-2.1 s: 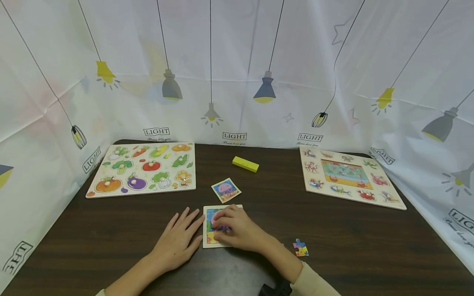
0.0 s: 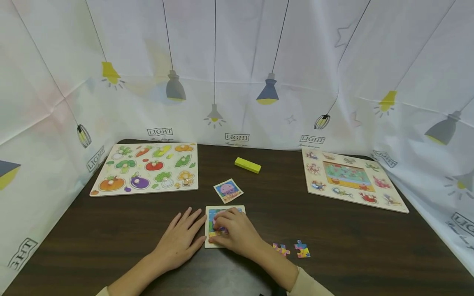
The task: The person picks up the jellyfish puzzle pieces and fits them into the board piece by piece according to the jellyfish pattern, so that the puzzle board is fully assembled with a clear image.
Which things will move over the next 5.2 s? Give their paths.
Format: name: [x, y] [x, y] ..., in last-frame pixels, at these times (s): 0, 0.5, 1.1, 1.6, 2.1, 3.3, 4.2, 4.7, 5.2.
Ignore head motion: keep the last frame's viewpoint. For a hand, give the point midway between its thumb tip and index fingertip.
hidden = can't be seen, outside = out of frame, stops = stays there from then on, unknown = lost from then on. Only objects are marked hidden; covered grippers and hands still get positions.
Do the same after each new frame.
right hand: [221, 234] [221, 233] [223, 233] [222, 231] [223, 232] [223, 232] [240, 227] [260, 229] [277, 240]

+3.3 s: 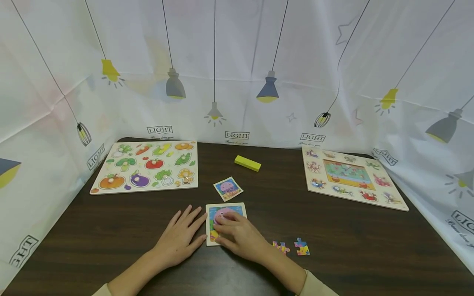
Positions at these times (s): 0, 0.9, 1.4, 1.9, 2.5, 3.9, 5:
yellow and pink jigsaw piece: [281, 247] [281, 247] [281, 247] [281, 247] [279, 248] [273, 249] [248, 231]
right hand: [223, 230] [240, 225] [260, 227] [277, 238] [279, 243] [276, 246] [256, 226]

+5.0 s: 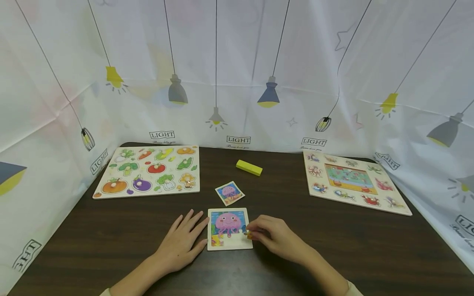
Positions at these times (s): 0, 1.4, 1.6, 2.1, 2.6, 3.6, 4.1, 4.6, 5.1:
yellow and pink jigsaw piece: [250, 234] [227, 237] stops
right hand: [257, 230] [235, 229] [234, 231] [234, 233] [233, 235] [233, 239] [240, 244] [254, 247] [271, 244]

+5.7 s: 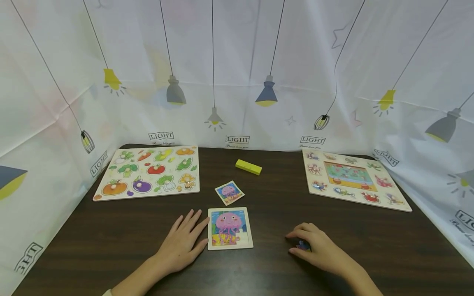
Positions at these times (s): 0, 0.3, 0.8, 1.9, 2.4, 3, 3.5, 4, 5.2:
blue and yellow corner jigsaw piece: [304, 246] [304, 246] [305, 248] [300, 248] [296, 246] [283, 237] [270, 234] [258, 234] [240, 236]
right hand: [294, 241] [300, 244] [306, 247] [303, 240] [300, 237] [288, 229] [274, 228] [262, 226] [247, 229]

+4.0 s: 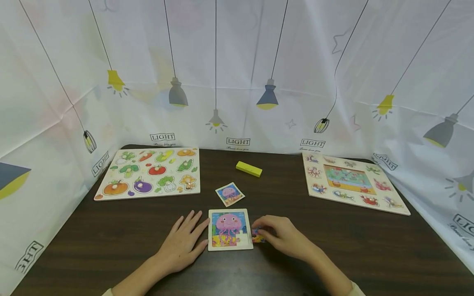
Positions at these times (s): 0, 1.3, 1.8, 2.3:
blue and yellow corner jigsaw piece: [258, 235] [241, 237] stops
right hand: [263, 228] [247, 230] stops

